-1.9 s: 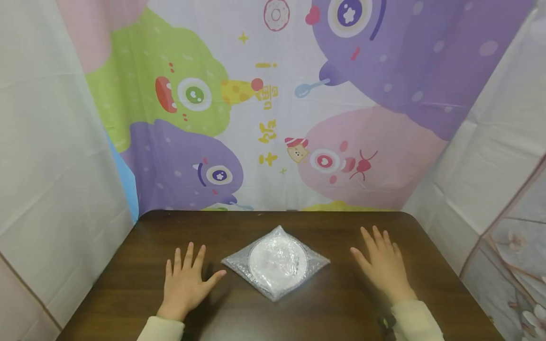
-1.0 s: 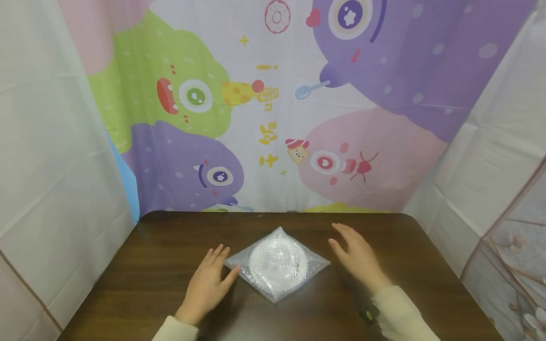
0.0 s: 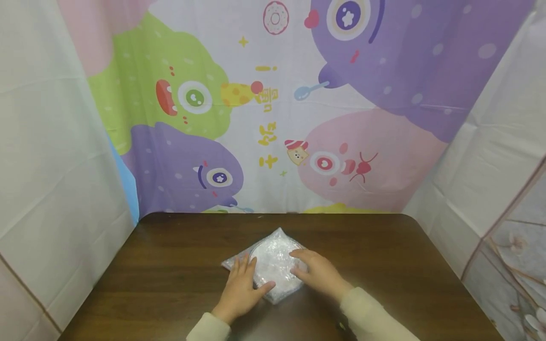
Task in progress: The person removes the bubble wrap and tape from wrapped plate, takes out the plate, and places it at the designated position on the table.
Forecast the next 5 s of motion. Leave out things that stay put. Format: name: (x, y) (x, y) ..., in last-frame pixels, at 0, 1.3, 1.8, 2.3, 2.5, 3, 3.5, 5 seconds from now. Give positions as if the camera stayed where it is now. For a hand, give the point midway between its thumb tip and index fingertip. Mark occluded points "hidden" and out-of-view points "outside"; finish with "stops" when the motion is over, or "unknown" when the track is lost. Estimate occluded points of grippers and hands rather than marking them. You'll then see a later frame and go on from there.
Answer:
right hand: (288, 257) (288, 272) (288, 274) (289, 275) (289, 275) (288, 275) (286, 273) (296, 252)

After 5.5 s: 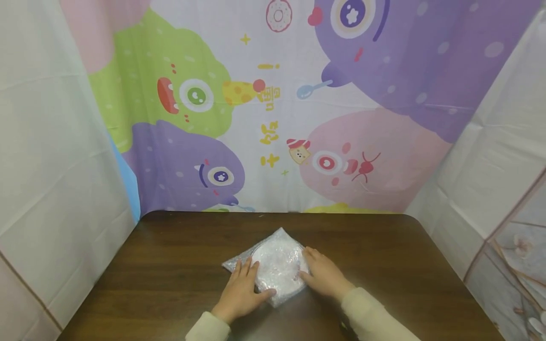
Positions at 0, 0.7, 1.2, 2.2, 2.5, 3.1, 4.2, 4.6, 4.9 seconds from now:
clear bubble wrap sheet: (278, 266) (277, 266) (275, 264) (269, 259) stops
left hand: (264, 270) (260, 263) (246, 246) (230, 239) (226, 238) (241, 239) (257, 258) (258, 265) (258, 267)

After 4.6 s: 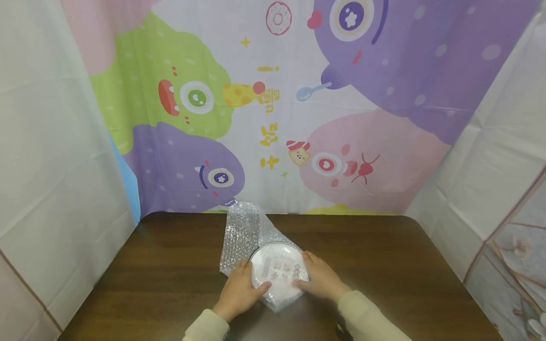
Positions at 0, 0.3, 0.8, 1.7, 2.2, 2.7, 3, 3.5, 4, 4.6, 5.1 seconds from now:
right hand: (295, 261) (295, 261) (297, 254) (306, 244) (314, 238) (318, 241) (319, 243) (319, 233) (304, 234) (305, 242) (306, 243)

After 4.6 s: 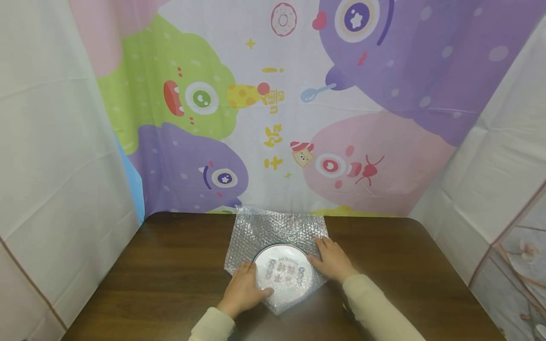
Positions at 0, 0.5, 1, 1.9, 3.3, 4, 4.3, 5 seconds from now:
right hand: (308, 243) (309, 244) (310, 240) (299, 257) (299, 258) (303, 256) (307, 255) (321, 264)

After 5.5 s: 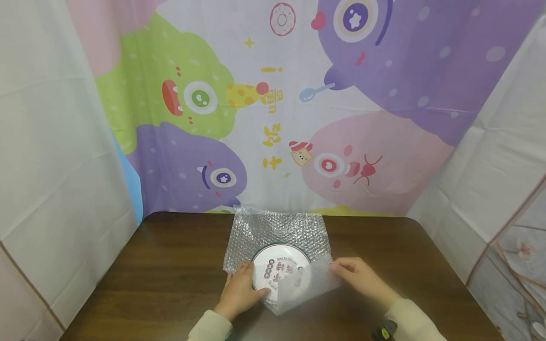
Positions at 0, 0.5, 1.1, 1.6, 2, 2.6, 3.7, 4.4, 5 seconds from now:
right hand: (325, 265) (323, 277) (318, 292) (317, 304) (314, 308) (313, 310) (312, 263) (311, 272) unknown

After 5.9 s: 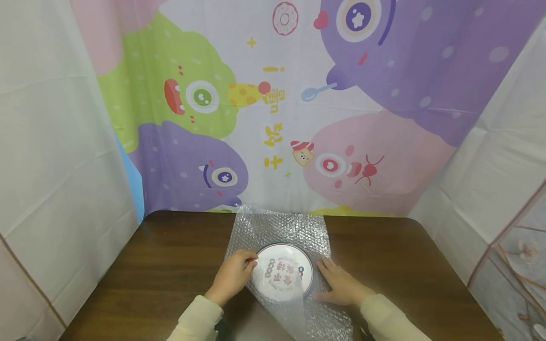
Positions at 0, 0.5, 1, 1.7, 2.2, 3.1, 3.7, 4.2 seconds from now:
left hand: (255, 257) (248, 262) (239, 271) (233, 282) (238, 297) (243, 307) (246, 295) (246, 289)

